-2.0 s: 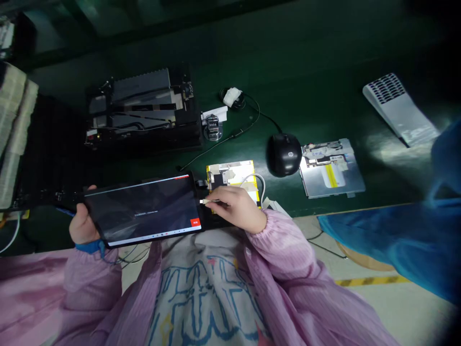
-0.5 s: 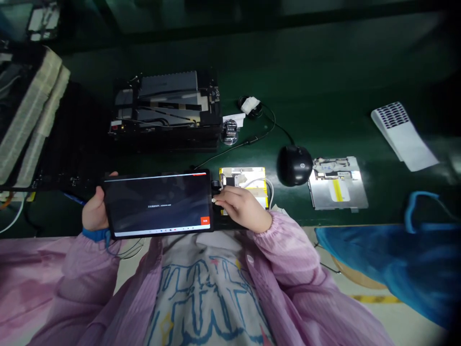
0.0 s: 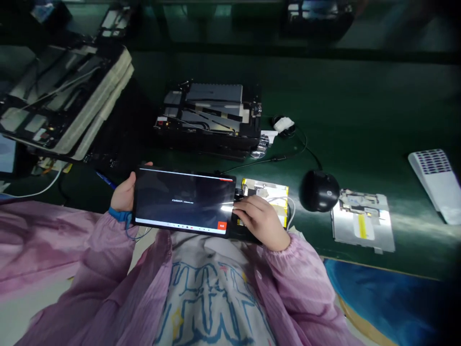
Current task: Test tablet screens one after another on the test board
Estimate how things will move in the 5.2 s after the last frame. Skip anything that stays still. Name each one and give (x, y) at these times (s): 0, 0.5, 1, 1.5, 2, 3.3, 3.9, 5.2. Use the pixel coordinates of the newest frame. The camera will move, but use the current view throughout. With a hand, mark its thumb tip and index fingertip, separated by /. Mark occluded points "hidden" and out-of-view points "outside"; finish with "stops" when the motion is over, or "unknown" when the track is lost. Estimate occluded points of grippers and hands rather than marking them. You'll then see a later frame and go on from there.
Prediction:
white USB cable: (290, 201) (290, 201) (292, 201) (299, 213) (290, 220) (293, 185) stops
thin black cable with plug: (259, 161) (259, 161) (259, 161) (259, 161) (259, 161) (286, 165) (280, 161) (269, 165)
left hand: (136, 169)/(152, 164) (146, 185)/(152, 164) (148, 184)/(151, 164) (148, 182)/(152, 164) (147, 182)/(149, 162) (142, 178)/(146, 159) (146, 178)/(147, 157) (150, 180)/(150, 162)
right hand: (235, 211)/(232, 209) (234, 210)/(231, 212) (239, 212)/(237, 217) (243, 213)/(243, 220) (255, 204)/(257, 191) (255, 183)/(255, 188) (255, 201)/(259, 199) (242, 205)/(240, 204)

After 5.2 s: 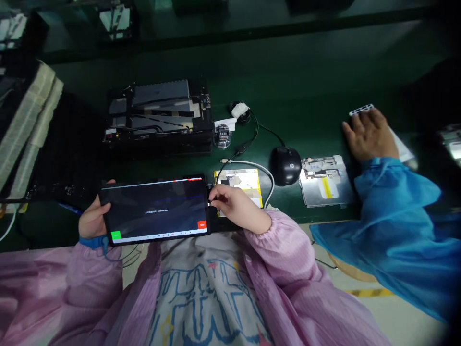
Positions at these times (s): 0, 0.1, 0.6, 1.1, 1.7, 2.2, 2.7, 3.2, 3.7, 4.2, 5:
black tablet screen assembly: (155, 210) (156, 210) (158, 216) (158, 217) (158, 217) (153, 221) (149, 223) (150, 224) (153, 220) (155, 215) (155, 214)
thin black cable with plug: (233, 157) (230, 156) (228, 162) (229, 164) (234, 158) (223, 156) stops
left hand: (115, 202)/(113, 182) (115, 203)/(115, 184) (109, 210)/(119, 187) (107, 213)/(119, 186) (109, 212)/(119, 187) (96, 211)/(117, 189) (98, 213)/(118, 191) (101, 212)/(116, 193) (101, 210)/(119, 190) (102, 209)/(114, 189) (101, 208)/(113, 188)
right hand: (214, 202)/(211, 202) (213, 203)/(210, 204) (208, 212)/(208, 208) (205, 216)/(204, 212) (217, 193)/(219, 197) (127, 288)/(112, 270) (147, 260)/(138, 245) (185, 246)/(176, 239) (182, 256)/(176, 235) (205, 238)/(206, 220) (213, 227)/(211, 225)

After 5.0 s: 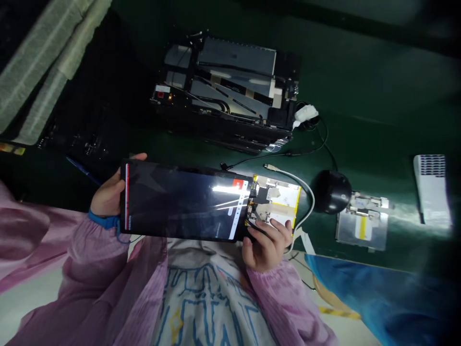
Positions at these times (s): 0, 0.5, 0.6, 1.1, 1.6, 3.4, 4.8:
black tablet screen assembly: (186, 203) (184, 202) (183, 201) (183, 201) (185, 202) (177, 204) (177, 199)
right hand: (248, 235)/(248, 232) (248, 229)/(249, 224) (247, 229)/(249, 223) (237, 232)/(245, 215) (228, 235)/(244, 207) (238, 232)/(246, 208) (232, 230)/(248, 201)

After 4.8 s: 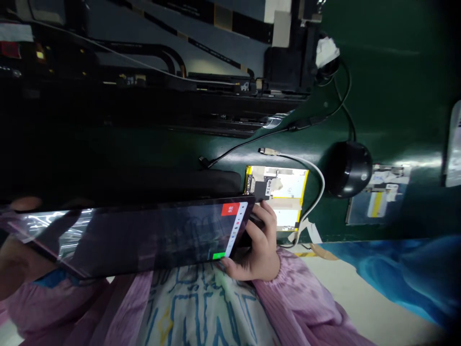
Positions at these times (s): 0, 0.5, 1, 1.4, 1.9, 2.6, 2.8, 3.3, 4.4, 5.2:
black tablet screen assembly: (137, 236) (139, 232) (145, 222) (150, 215) (152, 208) (151, 210) (152, 208) (151, 211) (119, 229) (167, 215)
right hand: (223, 256)/(238, 219) (222, 257)/(237, 220) (278, 212)/(284, 189) (274, 211)/(276, 185) (255, 218)/(242, 207) (248, 210)/(245, 206) (251, 211)/(248, 207) (260, 213)/(247, 209) (261, 221)/(259, 211) (242, 280)/(237, 234)

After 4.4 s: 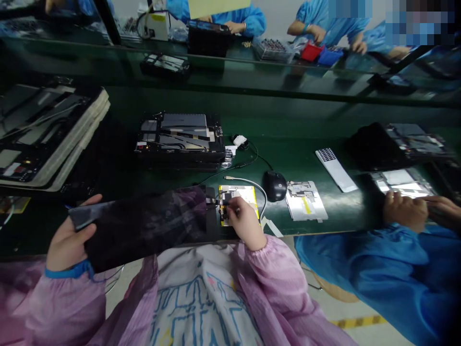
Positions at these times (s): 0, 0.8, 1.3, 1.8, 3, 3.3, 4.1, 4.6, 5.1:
black tablet screen assembly: (148, 228) (180, 216) (184, 219) (177, 214) (176, 209) stops
blue pen: (81, 214) (81, 214) (91, 219) (67, 281) (179, 219) (184, 225) (172, 227) (170, 253) (77, 212)
left hand: (102, 224)/(97, 194) (117, 246)/(131, 235) (80, 224)/(90, 217) (84, 256)/(108, 246) (201, 215)/(197, 219) (204, 222)/(202, 226) (197, 222)/(191, 225) (197, 251)/(191, 252) unknown
right hand: (230, 209)/(228, 203) (215, 219)/(214, 207) (207, 225)/(210, 221) (187, 240)/(182, 221) (238, 144)/(235, 149) (230, 197)/(227, 203) (216, 230)/(211, 233) (196, 252)/(203, 261) (209, 208)/(214, 196)

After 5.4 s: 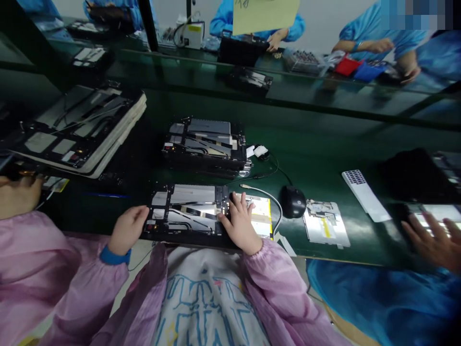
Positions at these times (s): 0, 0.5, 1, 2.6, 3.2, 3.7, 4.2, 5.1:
black tablet screen assembly: (189, 211) (222, 190) (246, 113) (207, 108) stops
black tablet screen assembly: (205, 139) (205, 139) (205, 139) (189, 218) (188, 213) (172, 245) (198, 214) (205, 209)
left hand: (146, 207)/(146, 208) (140, 213)/(149, 196) (161, 196)/(163, 190) (153, 219)/(149, 217) (160, 208)/(154, 213) (120, 255)/(123, 237) unknown
right hand: (220, 213)/(225, 199) (276, 186)/(282, 167) (274, 101)/(275, 103) (208, 221)/(226, 204) (211, 224)/(209, 224) (235, 222)/(221, 220) (250, 206)/(239, 207) (264, 211)/(262, 216)

